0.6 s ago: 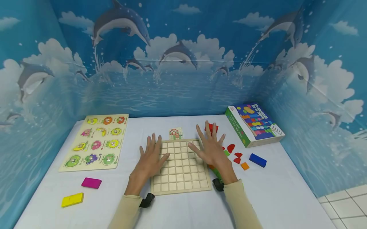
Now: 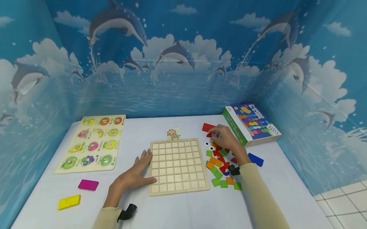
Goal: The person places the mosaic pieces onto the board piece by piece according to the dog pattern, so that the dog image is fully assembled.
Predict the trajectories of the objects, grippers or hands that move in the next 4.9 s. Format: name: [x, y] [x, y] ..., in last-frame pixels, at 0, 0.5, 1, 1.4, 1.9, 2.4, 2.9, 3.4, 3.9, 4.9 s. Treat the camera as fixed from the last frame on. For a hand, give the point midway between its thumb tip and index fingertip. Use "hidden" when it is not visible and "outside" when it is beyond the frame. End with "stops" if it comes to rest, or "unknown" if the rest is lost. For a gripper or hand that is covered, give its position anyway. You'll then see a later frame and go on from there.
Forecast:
red quarter-circle tile: [209, 135] [209, 134] [211, 134] [189, 139] [165, 144] [162, 146] stops
right hand: [215, 135] [215, 135] [215, 136] [195, 138] [172, 142] [167, 143] [173, 143] [213, 142] [220, 150] [219, 142]

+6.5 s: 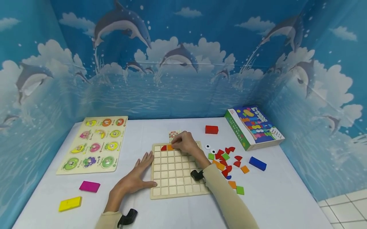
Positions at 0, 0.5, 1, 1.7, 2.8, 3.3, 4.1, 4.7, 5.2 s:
red quarter-circle tile: [221, 152] [221, 152] [221, 152] [222, 154] [217, 147] [196, 151] [179, 148] stops
right hand: [178, 145] [203, 146] [225, 149] [226, 152] [218, 150] [195, 150] [182, 145] [181, 146] [188, 145]

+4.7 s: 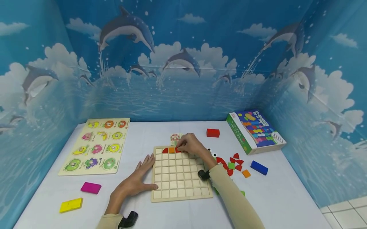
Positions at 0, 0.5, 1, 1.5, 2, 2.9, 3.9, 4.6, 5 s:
red quarter-circle tile: [219, 160] [219, 160] [219, 160] [219, 160] [218, 159] [188, 160] [160, 158] stops
right hand: [183, 149] [189, 148] [217, 154] [224, 159] [223, 159] [191, 157] [165, 154] [166, 154] [168, 154]

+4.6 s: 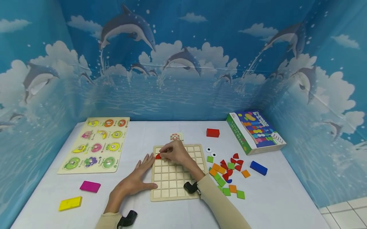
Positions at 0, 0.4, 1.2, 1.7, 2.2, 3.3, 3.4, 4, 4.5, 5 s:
round white eye tile: [209, 150] [209, 150] [209, 150] [210, 150] [203, 150] [165, 155] stops
right hand: [166, 153] [168, 153] [214, 150] [215, 150] [209, 148] [171, 154] [171, 154] [178, 152] [201, 150] [226, 157]

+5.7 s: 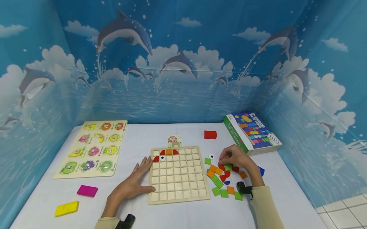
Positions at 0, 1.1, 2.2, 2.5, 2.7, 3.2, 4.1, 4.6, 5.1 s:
red triangle tile: [221, 163] [173, 158] [170, 159] stops
right hand: [225, 161] [178, 156] [175, 157] [174, 152] [171, 152] [176, 149] [200, 150] [204, 160] [176, 159]

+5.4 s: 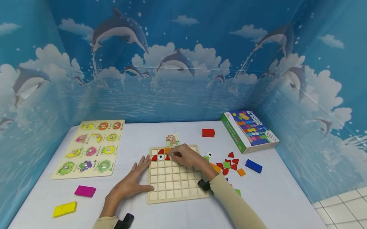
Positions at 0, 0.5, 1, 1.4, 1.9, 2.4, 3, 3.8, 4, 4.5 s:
round white eye tile: [210, 155] [210, 154] [209, 154] [207, 151] [207, 152] [187, 155] [174, 157] stops
right hand: [175, 156] [210, 152] [214, 154] [214, 153] [213, 153] [191, 153] [179, 155] [179, 156] [186, 154] [220, 163]

